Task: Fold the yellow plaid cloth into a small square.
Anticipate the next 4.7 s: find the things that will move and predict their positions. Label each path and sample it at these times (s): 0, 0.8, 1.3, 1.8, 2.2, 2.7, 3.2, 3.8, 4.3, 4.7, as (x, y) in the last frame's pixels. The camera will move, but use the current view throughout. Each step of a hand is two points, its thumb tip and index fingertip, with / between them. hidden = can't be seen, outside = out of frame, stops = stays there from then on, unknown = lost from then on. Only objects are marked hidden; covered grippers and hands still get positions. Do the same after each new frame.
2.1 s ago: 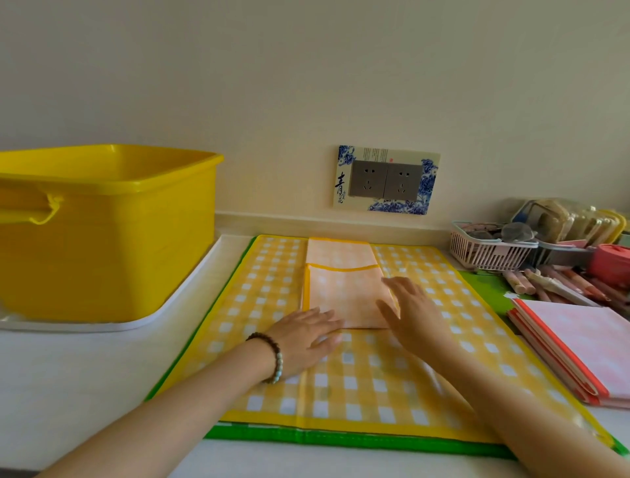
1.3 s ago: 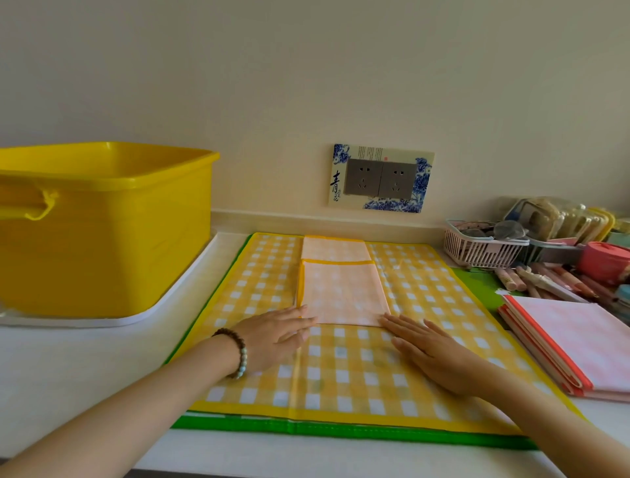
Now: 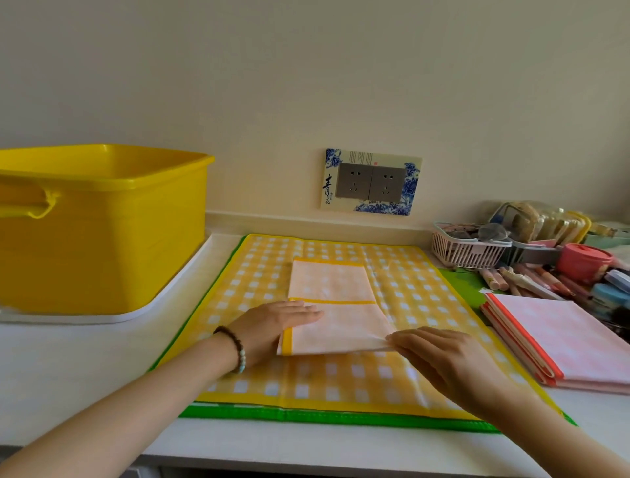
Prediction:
yellow plaid cloth: (334, 306) (338, 330) (343, 281) (335, 289) (335, 290) (331, 290) (334, 293) (332, 296) (337, 298) (338, 293)
left hand: (263, 323)/(324, 300) (274, 337)/(326, 316) (303, 311)/(298, 302) (304, 302)/(292, 270) (312, 293)/(308, 277) (312, 296)/(310, 279) (319, 270)/(318, 254) (317, 278)/(318, 265) (316, 277)/(317, 263) (308, 278)/(295, 264)
right hand: (397, 349)/(388, 341) (375, 371)/(353, 340) (372, 305)/(380, 320) (364, 303)/(378, 302) (362, 295)/(373, 284) (327, 287)/(325, 273) (349, 291)/(357, 275) (327, 275)/(325, 263) (354, 279)/(362, 266) (374, 273)/(379, 272)

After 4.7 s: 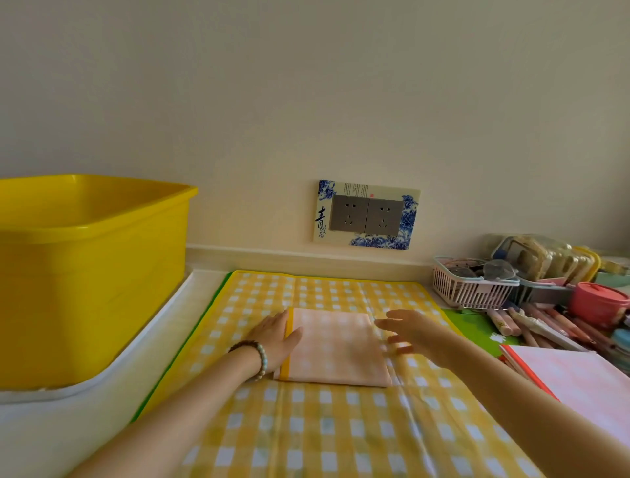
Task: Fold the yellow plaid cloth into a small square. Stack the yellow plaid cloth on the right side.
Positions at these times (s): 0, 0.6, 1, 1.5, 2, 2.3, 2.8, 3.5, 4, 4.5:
yellow plaid cloth: (335, 345) (334, 336) (376, 310) (559, 335) (607, 388) (601, 394) stops
yellow plaid cloth: (333, 396) (333, 396) (333, 396) (333, 396) (333, 396) (333, 396) (333, 396) (333, 396) (339, 379) (339, 380)
left hand: (300, 327)/(286, 308) (294, 339)/(279, 321) (325, 306)/(328, 316) (498, 328)/(500, 337) (555, 378)/(548, 384) (550, 380)/(537, 387) (521, 367)/(504, 369) outside/(314, 397) outside/(309, 454) (287, 477)/outside
right hand: (375, 322)/(380, 318) (353, 335)/(361, 330) (400, 309)/(395, 295) (588, 333)/(586, 315) outside/(625, 373) outside/(624, 379) outside (388, 456)/(380, 398) outside/(347, 457) outside

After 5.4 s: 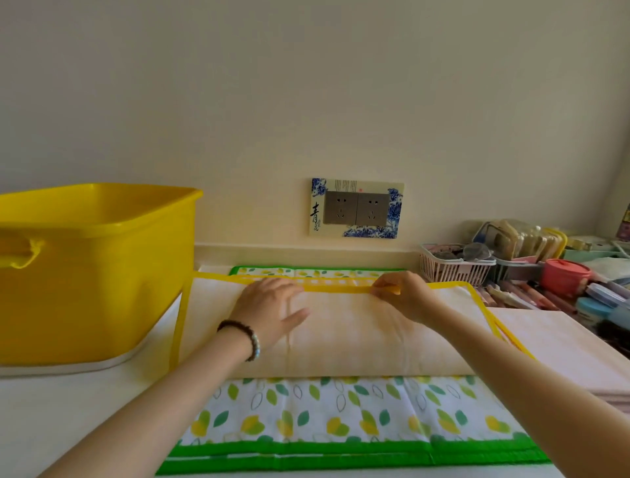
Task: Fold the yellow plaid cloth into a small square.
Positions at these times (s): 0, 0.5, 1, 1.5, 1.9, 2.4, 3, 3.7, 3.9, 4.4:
yellow plaid cloth: (340, 320) (332, 327) (334, 323) (335, 323) (333, 322) (334, 322) (336, 322) (334, 323) (334, 321) (341, 339)
left hand: (313, 308)/(305, 286) (315, 345)/(308, 323) (313, 346)/(305, 322) (324, 356)/(303, 323) (319, 355)/(302, 324) (306, 362)/(294, 330) (271, 367)/(260, 334) (288, 372)/(291, 365) (285, 359)/(295, 351) (288, 348)/(280, 359)
right hand: (370, 291)/(371, 291) (364, 302)/(363, 302) (323, 337)/(320, 320) (402, 341)/(402, 324) (395, 336)/(393, 317) (326, 354)/(325, 329) (328, 355)/(325, 330) (335, 375)/(322, 355) (357, 375)/(343, 354) (399, 355)/(398, 365)

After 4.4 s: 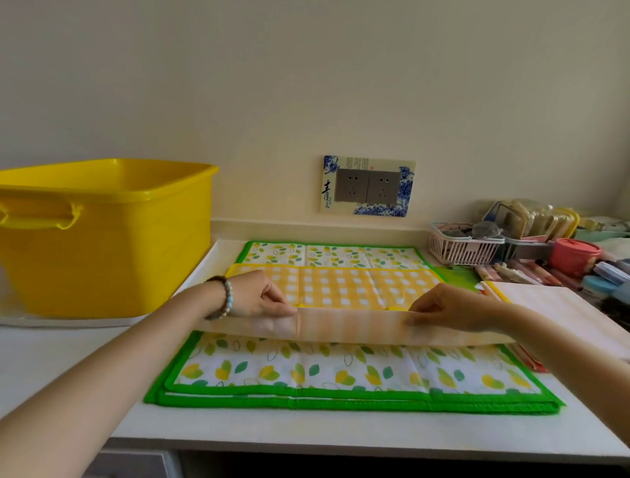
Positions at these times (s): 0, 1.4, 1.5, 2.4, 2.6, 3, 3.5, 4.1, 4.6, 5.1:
yellow plaid cloth: (349, 307) (349, 302) (346, 301) (345, 301) (345, 301) (345, 300) (348, 299) (352, 301) (344, 304) (328, 305)
left hand: (301, 309)/(293, 318) (322, 296)/(321, 284) (321, 298)/(321, 284) (333, 309)/(319, 282) (334, 312)/(318, 282) (335, 311)/(318, 283) (312, 314)/(306, 289) (322, 272)/(307, 268) (345, 282)/(328, 275) (335, 271)/(323, 263)
right hand: (403, 319)/(402, 327) (375, 273)/(373, 269) (361, 275)/(360, 270) (411, 301)/(412, 286) (422, 301)/(424, 288) (343, 305)/(346, 289) (335, 313)/(343, 291) (338, 309)/(345, 289) (355, 306)/(358, 284) (361, 290)/(372, 271)

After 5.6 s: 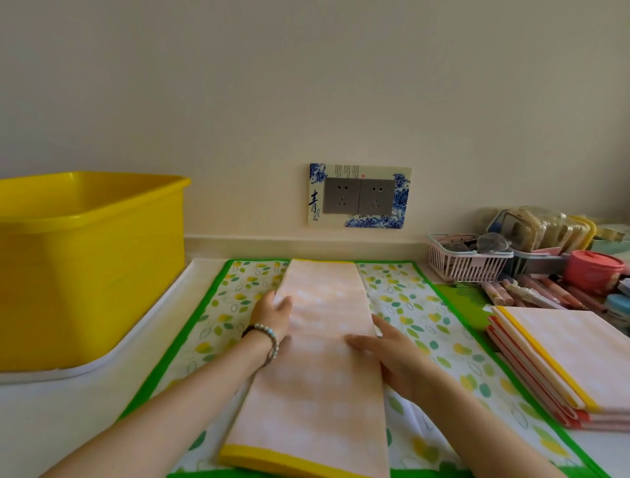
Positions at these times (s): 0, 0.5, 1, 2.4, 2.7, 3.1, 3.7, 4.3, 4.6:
yellow plaid cloth: (321, 345) (330, 349) (325, 357) (325, 310) (324, 313) (320, 314) (322, 313) (322, 309) (320, 331)
left hand: (290, 292)/(272, 283) (301, 397)/(303, 358) outside/(291, 370) (289, 344)/(279, 316) (313, 371)/(323, 349) (309, 380)/(321, 351) (291, 386)/(305, 353) (293, 373)/(294, 333) (263, 366)/(304, 340)
right hand: (343, 338)/(346, 318) (351, 347)/(357, 319) (400, 395)/(373, 377) (360, 324)/(375, 341) (360, 328)/(370, 332) (326, 364)/(314, 343) (381, 381)/(362, 354) (368, 340)/(355, 331) (387, 377)/(374, 369)

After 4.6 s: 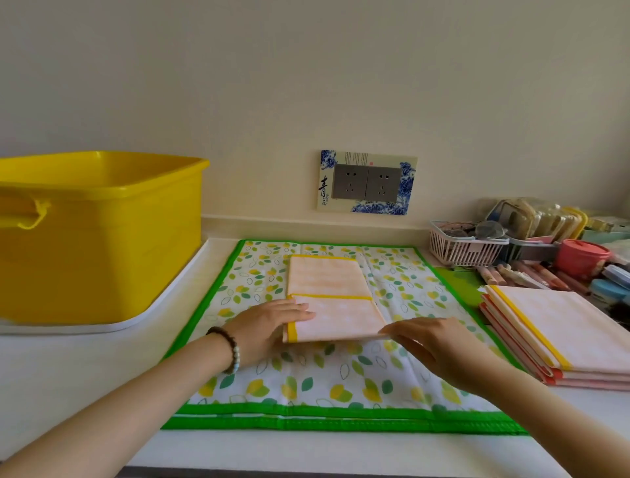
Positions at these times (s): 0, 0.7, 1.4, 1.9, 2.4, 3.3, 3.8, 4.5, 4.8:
yellow plaid cloth: (332, 299) (341, 343) (339, 284) (338, 303) (336, 304) (334, 308) (336, 309) (338, 304) (338, 303)
left hand: (280, 329)/(317, 307) (279, 356)/(332, 350) (304, 312)/(291, 307) (312, 296)/(310, 279) (308, 304)/(309, 287) (312, 287)/(312, 270) (311, 288)/(310, 270) (308, 293)/(289, 278) (310, 299)/(287, 281)
right hand: (391, 335)/(379, 331) (378, 378)/(354, 344) (372, 311)/(378, 315) (367, 313)/(384, 305) (321, 293)/(319, 277) (345, 292)/(354, 278) (333, 287)/(343, 271) (374, 283)/(381, 286) (362, 295)/(375, 299)

